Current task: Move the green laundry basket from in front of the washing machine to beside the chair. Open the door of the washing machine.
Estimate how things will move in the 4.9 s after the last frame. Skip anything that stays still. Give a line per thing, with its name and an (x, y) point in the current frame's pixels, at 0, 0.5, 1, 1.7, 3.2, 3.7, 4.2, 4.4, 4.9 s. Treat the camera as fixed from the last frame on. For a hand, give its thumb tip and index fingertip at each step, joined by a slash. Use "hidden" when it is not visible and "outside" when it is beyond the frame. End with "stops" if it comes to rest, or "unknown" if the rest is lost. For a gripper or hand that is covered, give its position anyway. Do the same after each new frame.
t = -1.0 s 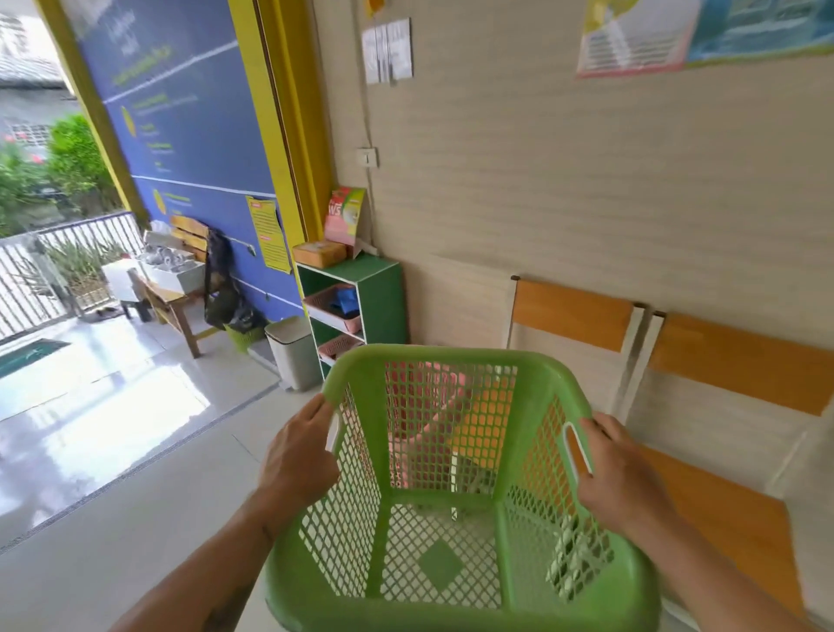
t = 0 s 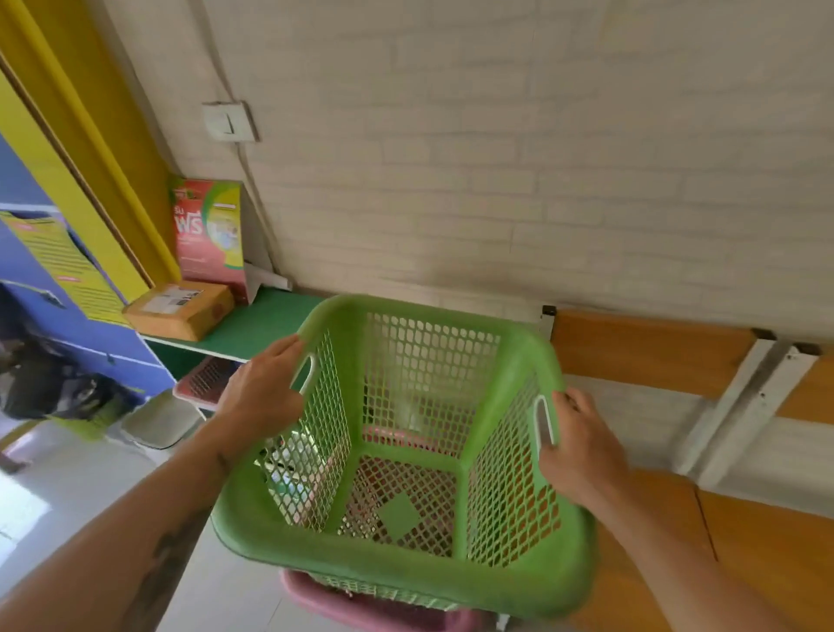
green plastic laundry basket: (410, 463) (367, 454) (379, 483) (426, 539) hidden hidden hidden hidden hidden
left hand: (289, 392)/(311, 345) (292, 445)/(315, 401) (320, 475)/(336, 453) (605, 514)/(624, 511) unknown
right hand: (543, 450)/(547, 400) (470, 501)/(483, 435) (460, 526)/(477, 487) outside unknown

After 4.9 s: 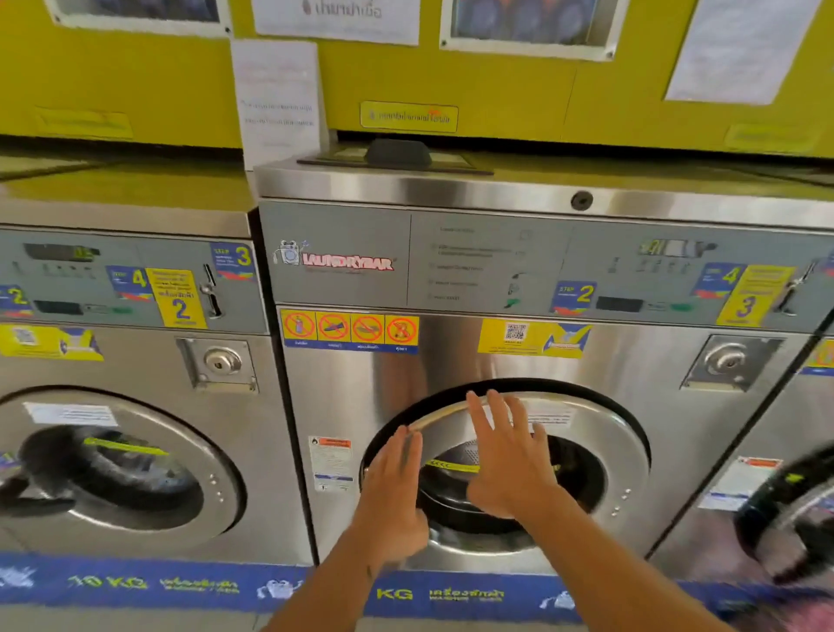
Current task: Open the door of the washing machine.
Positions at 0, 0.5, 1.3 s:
round steel washing machine door: (512, 473) (514, 512) outside
left hand: (422, 506)/(418, 427) (427, 552)/(430, 487) outside/(796, 596)
right hand: (471, 477)/(472, 393) (484, 518)/(489, 436) outside

